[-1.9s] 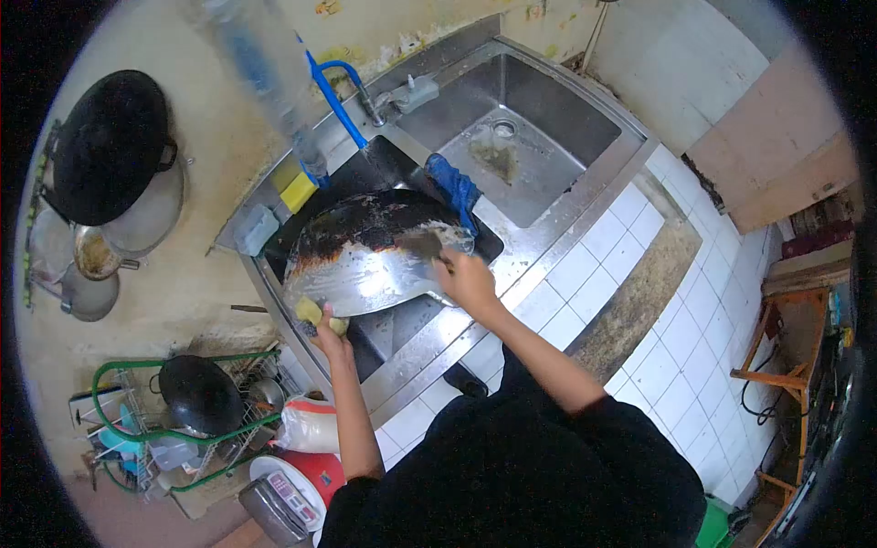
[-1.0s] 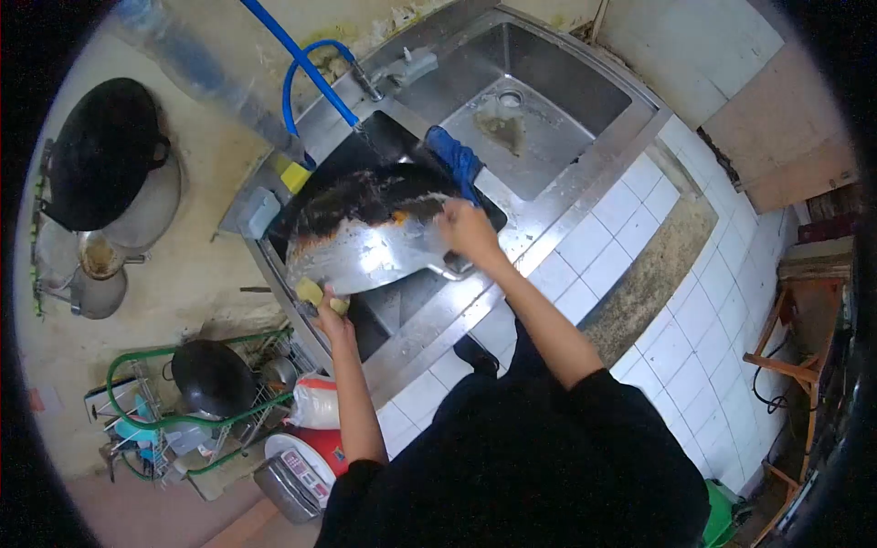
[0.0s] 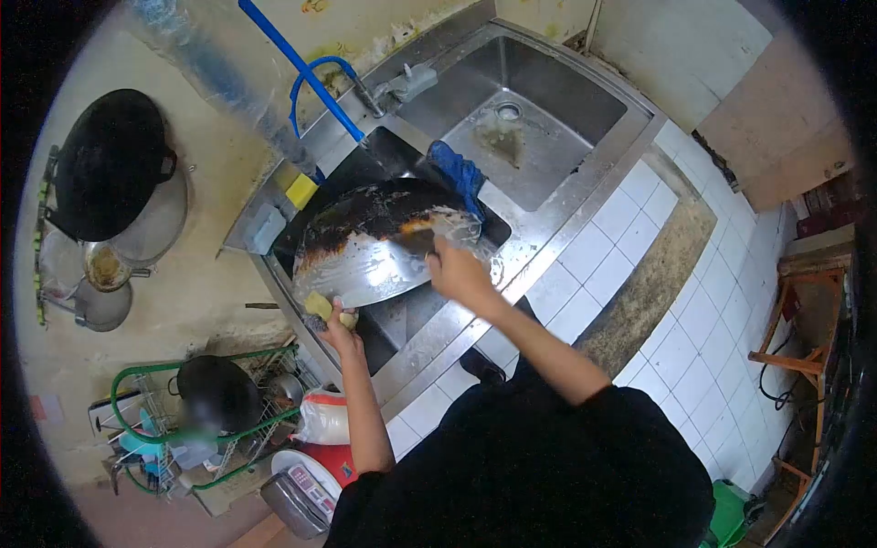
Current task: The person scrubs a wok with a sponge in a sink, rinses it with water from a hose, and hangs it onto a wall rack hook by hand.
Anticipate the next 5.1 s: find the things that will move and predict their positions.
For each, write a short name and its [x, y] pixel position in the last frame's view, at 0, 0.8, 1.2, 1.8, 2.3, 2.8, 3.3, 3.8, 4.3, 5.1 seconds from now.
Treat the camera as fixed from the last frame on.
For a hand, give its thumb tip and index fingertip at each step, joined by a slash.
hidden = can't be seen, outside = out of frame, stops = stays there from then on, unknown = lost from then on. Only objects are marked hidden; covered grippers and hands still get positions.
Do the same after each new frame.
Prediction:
large soot-bottomed metal wok: [384, 242] [382, 242] [382, 239] [389, 238] [389, 237] [381, 236] [360, 248] [353, 248] [368, 240] [380, 243]
worn yellow-green sponge: [326, 310] [327, 308] [327, 310] [327, 310] [324, 311] [326, 311] [326, 309] [326, 309] [328, 312] [352, 332]
scraper with black and yellow handle: [418, 242] [418, 240] [440, 214] [452, 211] [463, 201] [446, 208] [381, 195] [349, 230] [364, 165] [407, 18]
left hand: [338, 299]/[326, 301] [336, 298]/[331, 302] [338, 300]/[328, 304] [337, 299]/[334, 302] [335, 302]/[333, 304] [336, 299]/[334, 302] [339, 301]/[321, 306] [337, 299]/[318, 305] [340, 302]/[318, 311] [339, 320]/[336, 325]
right hand: [434, 262]/[437, 242] [433, 259]/[438, 243] [450, 231]/[453, 218] [458, 228]/[464, 225] [471, 216]/[480, 216] [463, 219]/[472, 216] [391, 202]/[392, 193] [360, 237]/[367, 225] [370, 165]/[378, 155] [400, 5]/[406, 4]

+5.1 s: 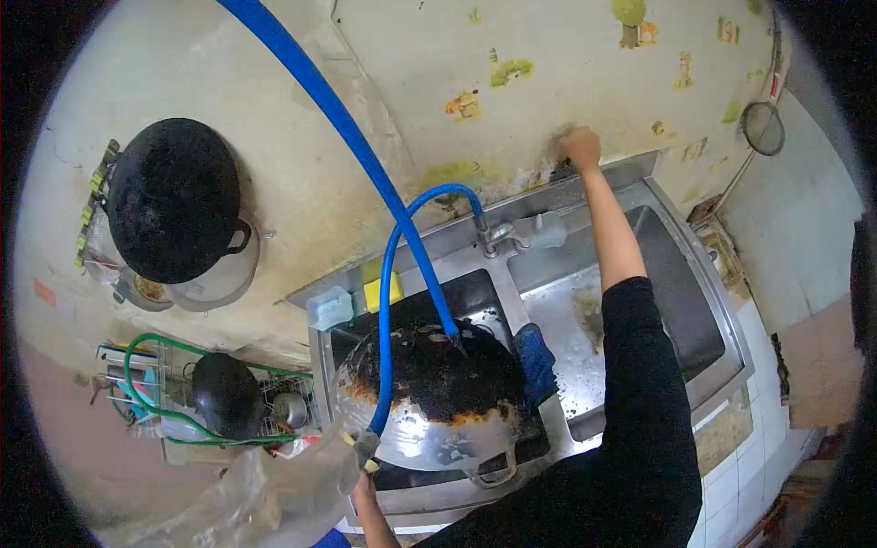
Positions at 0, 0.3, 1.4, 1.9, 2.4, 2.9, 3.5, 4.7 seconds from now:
large soot-bottomed metal wok: [430, 397] [435, 399] [391, 418] [375, 418] [408, 402] [394, 431] [377, 432] [382, 433]
worn yellow-green sponge: [367, 463] [372, 465] [391, 474] [400, 474] [444, 465] [416, 474] [331, 458] [318, 410]
left hand: [360, 451]/[357, 449] [367, 445]/[347, 443] [348, 444]/[358, 424] [371, 461]/[402, 438] [490, 468]/[488, 454] [456, 499]/[453, 491] [411, 501]/[410, 482] [345, 468]/[350, 449]
right hand: [562, 139]/[568, 140] [562, 148]/[584, 157] [388, 477]/[363, 462] [393, 471]/[378, 457] [435, 460]/[419, 446] [407, 470]/[387, 458] [328, 462]/[315, 446] [319, 419]/[321, 401]

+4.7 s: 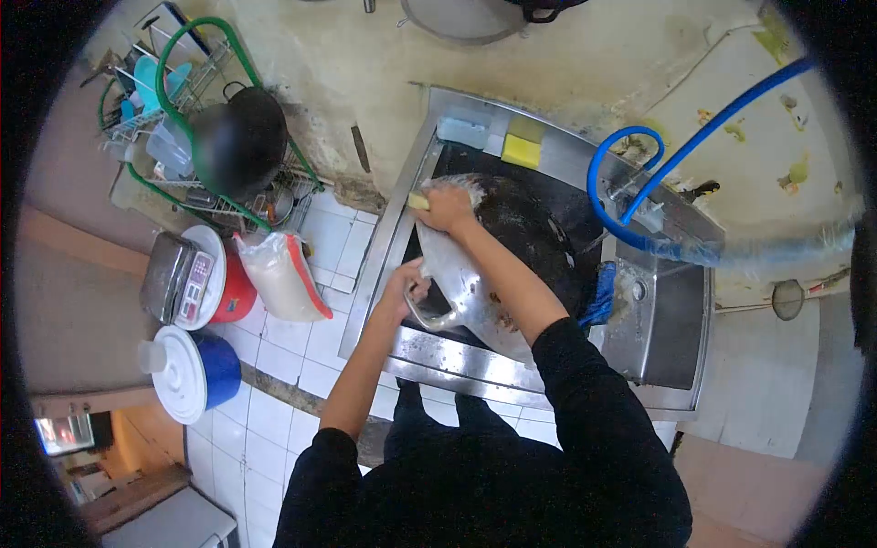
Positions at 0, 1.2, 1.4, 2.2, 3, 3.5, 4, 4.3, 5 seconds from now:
worn yellow-green sponge: [419, 201] [405, 291] [407, 257] [414, 310] [461, 295] [522, 346] [514, 349] [503, 287] [524, 337]
left hand: [425, 279]/[439, 263] [401, 272]/[419, 261] [397, 267]/[425, 254] [388, 276]/[421, 270] [409, 276]/[430, 271] [439, 285]/[420, 282] [445, 278]/[419, 264] [451, 280]/[423, 272] [449, 281]/[421, 274]
right hand: [417, 211]/[426, 195] [410, 290]/[408, 268] [419, 262]/[423, 244] [412, 306]/[414, 283] [461, 293]/[461, 268] [509, 351]/[505, 327] [500, 349]/[506, 337] [465, 270]/[471, 269] [495, 316]/[504, 313]

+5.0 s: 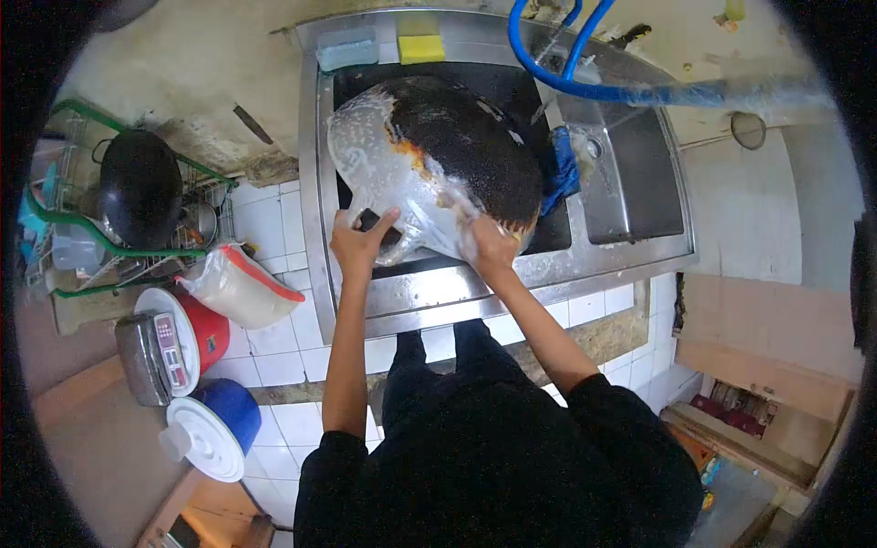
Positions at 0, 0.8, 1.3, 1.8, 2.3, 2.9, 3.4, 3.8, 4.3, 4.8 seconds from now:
large soot-bottomed metal wok: [433, 170] [433, 172] [425, 171] [405, 170] [405, 171] [404, 172] [432, 166] [461, 172] stops
worn yellow-green sponge: [504, 238] [508, 229] [442, 210] [446, 208] [430, 139] [479, 193] [459, 184] [525, 228] [552, 211] [544, 208]
left hand: [397, 213]/[364, 219] [393, 217]/[363, 222] [341, 211]/[363, 224] [353, 207]/[359, 217] [350, 209]/[353, 221] [350, 211]/[349, 219] [356, 211]/[349, 212] [357, 211]/[346, 209] [354, 211]/[352, 219] [358, 213]/[352, 209]
right hand: [464, 228]/[471, 221] [464, 226]/[465, 218] [405, 213]/[408, 213] [404, 218]/[409, 215] [388, 153]/[393, 144] [427, 182]/[427, 171] [407, 176]/[413, 177] [495, 217]/[500, 230] [565, 202]/[550, 209] [564, 199]/[548, 206]

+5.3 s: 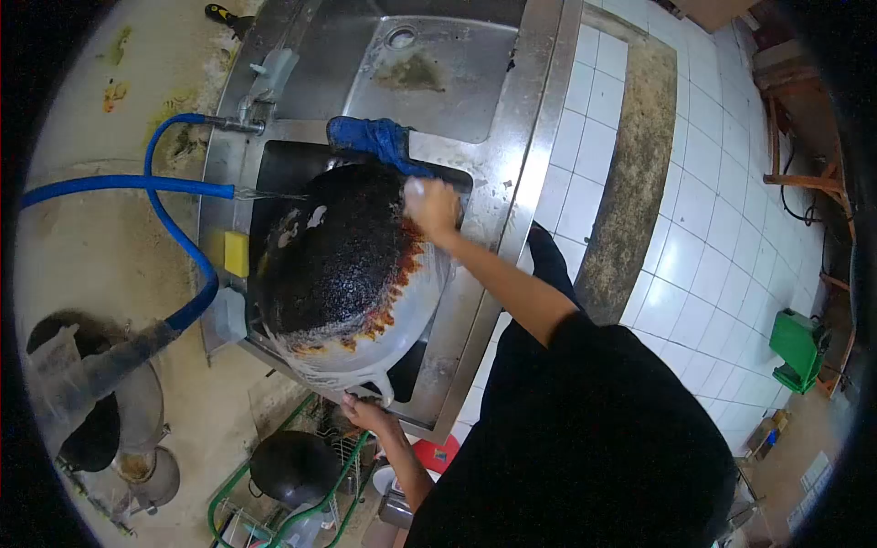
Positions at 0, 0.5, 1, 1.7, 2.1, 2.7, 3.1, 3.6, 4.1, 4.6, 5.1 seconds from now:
large soot-bottomed metal wok: [349, 274] [354, 274] [353, 274] [352, 276] [350, 281] [337, 290] [336, 296] [333, 300] [321, 314] [312, 323] [310, 329]
worn yellow-green sponge: [422, 203] [454, 257] [464, 260] [476, 279] [400, 266] [408, 262] [401, 286] [359, 329] [344, 358] [359, 329] [347, 354]
left hand: [344, 393]/[343, 390] [339, 393]/[347, 388] [344, 393]/[348, 387] [340, 394]/[346, 390] [367, 403]/[361, 384] [390, 330]/[395, 308] [371, 348]/[369, 336] [306, 376]/[304, 362] [298, 375]/[298, 358] [295, 373]/[296, 353] [305, 384]/[298, 352]
right hand: [408, 185]/[416, 199] [413, 260]/[419, 249] [414, 256]/[423, 254] [433, 267]/[435, 261] [379, 234]/[397, 242] [413, 288]/[398, 259] [408, 316]/[389, 285] [381, 358]/[354, 339] [345, 369]/[333, 361] [362, 330]/[341, 325] [345, 355]/[327, 353]

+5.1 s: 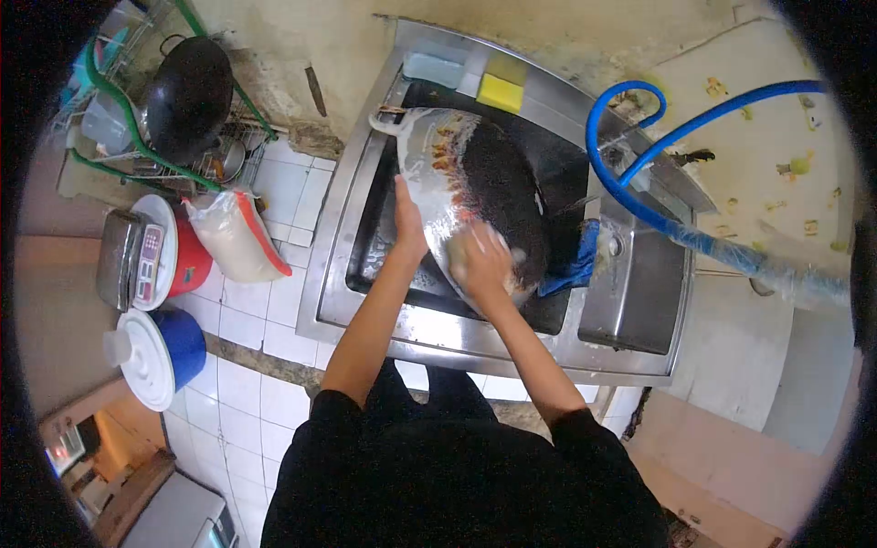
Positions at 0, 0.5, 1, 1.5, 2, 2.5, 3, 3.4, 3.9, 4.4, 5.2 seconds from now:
large soot-bottomed metal wok: [473, 203] [457, 190] [444, 181] [442, 184] [443, 189] [444, 190] [435, 188] [449, 192] [467, 202] [490, 205] [523, 214]
worn yellow-green sponge: [462, 253] [427, 210] [438, 201] [417, 206] [412, 204] [410, 242] [418, 261] [419, 190] [436, 142] [580, 158] [571, 114]
left hand: [396, 176]/[428, 169] [406, 179]/[433, 169] [395, 171]/[432, 160] [399, 193]/[427, 183] [397, 214]/[428, 206] [388, 226]/[422, 219] [368, 224]/[413, 216] [380, 220]/[413, 217] [412, 191]/[423, 206] [415, 187]/[416, 193] [465, 209]/[446, 190]
right hand: [456, 248]/[464, 230] [424, 204]/[433, 191] [432, 193]/[445, 184] [410, 200]/[420, 192] [404, 204]/[416, 196] [406, 240]/[412, 223] [409, 248]/[417, 233] [414, 197]/[426, 177] [438, 159]/[449, 147] [565, 156]/[577, 153] [569, 130]/[572, 114]

